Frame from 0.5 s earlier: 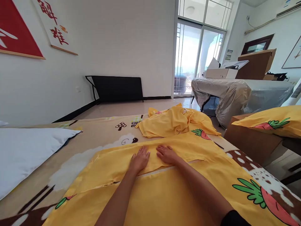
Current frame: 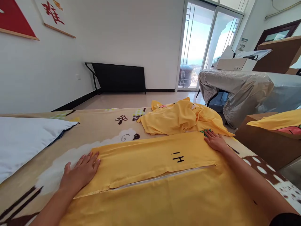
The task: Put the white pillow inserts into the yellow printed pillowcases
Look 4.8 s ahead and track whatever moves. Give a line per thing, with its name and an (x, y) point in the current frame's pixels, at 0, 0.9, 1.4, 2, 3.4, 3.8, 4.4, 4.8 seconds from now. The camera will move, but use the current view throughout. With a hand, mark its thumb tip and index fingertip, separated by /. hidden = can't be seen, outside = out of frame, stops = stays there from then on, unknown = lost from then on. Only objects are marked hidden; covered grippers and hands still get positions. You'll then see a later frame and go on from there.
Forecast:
left hand: (92, 160)/(94, 154) (97, 164)/(95, 157) (154, 153)/(152, 146) (125, 156)/(123, 148) (66, 216)/(81, 193) unknown
right hand: (206, 137)/(206, 131) (206, 140)/(206, 135) (164, 151)/(163, 144) (199, 143)/(198, 135) (219, 162)/(216, 151) (228, 165)/(222, 154) (167, 200)/(162, 185) (168, 196)/(164, 180)

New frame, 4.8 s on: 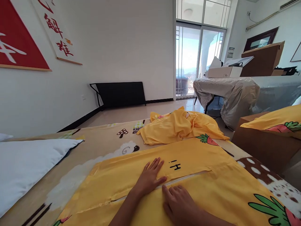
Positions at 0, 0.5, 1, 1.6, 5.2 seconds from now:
yellow carrot-print pillowcase with 'Hi' lettering: (160, 195) (161, 200) (165, 194) (166, 191) outside
left hand: (166, 177)/(164, 161) (167, 174)/(164, 159) (165, 161)/(156, 149) (164, 157)/(156, 149) (131, 157)/(158, 150)
right hand: (166, 204)/(162, 189) (168, 209)/(168, 206) (167, 224)/(169, 220) outside/(165, 225) unknown

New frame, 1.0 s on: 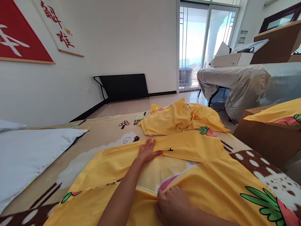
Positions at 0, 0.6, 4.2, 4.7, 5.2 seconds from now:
yellow carrot-print pillowcase with 'Hi' lettering: (160, 181) (161, 178) (139, 222) stops
white pillow insert: (8, 125) (8, 125) hidden (253, 88) (251, 20)
left hand: (162, 151)/(155, 140) (161, 147)/(155, 140) (117, 146)/(149, 141) (164, 163)/(184, 157) (131, 123)/(134, 115)
right hand: (160, 206)/(161, 203) (156, 212)/(159, 208) unknown

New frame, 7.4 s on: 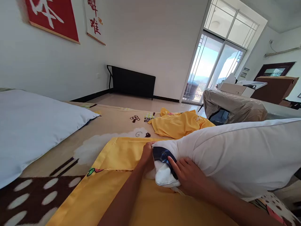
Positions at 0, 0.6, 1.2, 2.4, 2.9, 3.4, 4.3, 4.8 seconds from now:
yellow carrot-print pillowcase with 'Hi' lettering: (148, 185) (162, 181) (145, 200) stops
white pillow insert: (230, 157) (235, 151) (284, 143) (239, 190) (235, 192) (239, 192) (244, 195) (250, 198)
left hand: (160, 145)/(159, 149) (164, 141)/(162, 146) (179, 146)/(179, 148) (165, 140)/(163, 142) (159, 139)/(159, 143) (162, 134)/(161, 140) (186, 147)/(189, 155) (189, 150)/(188, 161)
right hand: (173, 184)/(169, 158) (189, 155)/(179, 139) (260, 112)/(264, 111) (227, 219)/outside unknown

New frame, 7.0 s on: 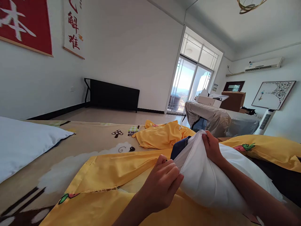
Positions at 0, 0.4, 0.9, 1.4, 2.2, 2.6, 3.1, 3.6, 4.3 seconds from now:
white pillow insert: (223, 173) (226, 177) (226, 177) (216, 184) (212, 178) (214, 172) (212, 168) (218, 168) (220, 162)
left hand: (178, 176)/(171, 187) (179, 175)/(173, 189) (163, 164)/(162, 157) (181, 169)/(175, 171) unknown
right hand: (203, 134)/(206, 141) (203, 138)/(204, 145) (191, 141)/(190, 146) (174, 159)/(175, 165) (206, 153)/(203, 159) (182, 170)/(180, 152) (170, 159)/(167, 157) (187, 146)/(193, 153) (200, 140)/(205, 148)

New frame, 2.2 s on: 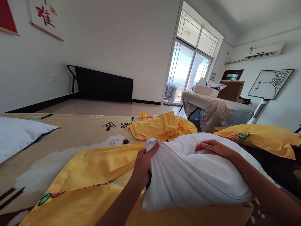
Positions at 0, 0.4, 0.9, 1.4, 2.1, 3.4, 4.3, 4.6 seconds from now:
yellow carrot-print pillowcase with 'Hi' lettering: (125, 185) (125, 185) (125, 185) (125, 185) (125, 185) (135, 191) hidden hidden
white pillow insert: (207, 171) (212, 170) (208, 161) (214, 161) (217, 157) (193, 146) (190, 147) (190, 148)
right hand: (202, 146)/(199, 151) (175, 167)/(173, 147) (163, 153)/(161, 151) (182, 139)/(188, 146) (196, 133)/(202, 141) (162, 145)/(166, 153) (151, 157)/(153, 158) (150, 170)/(142, 161)

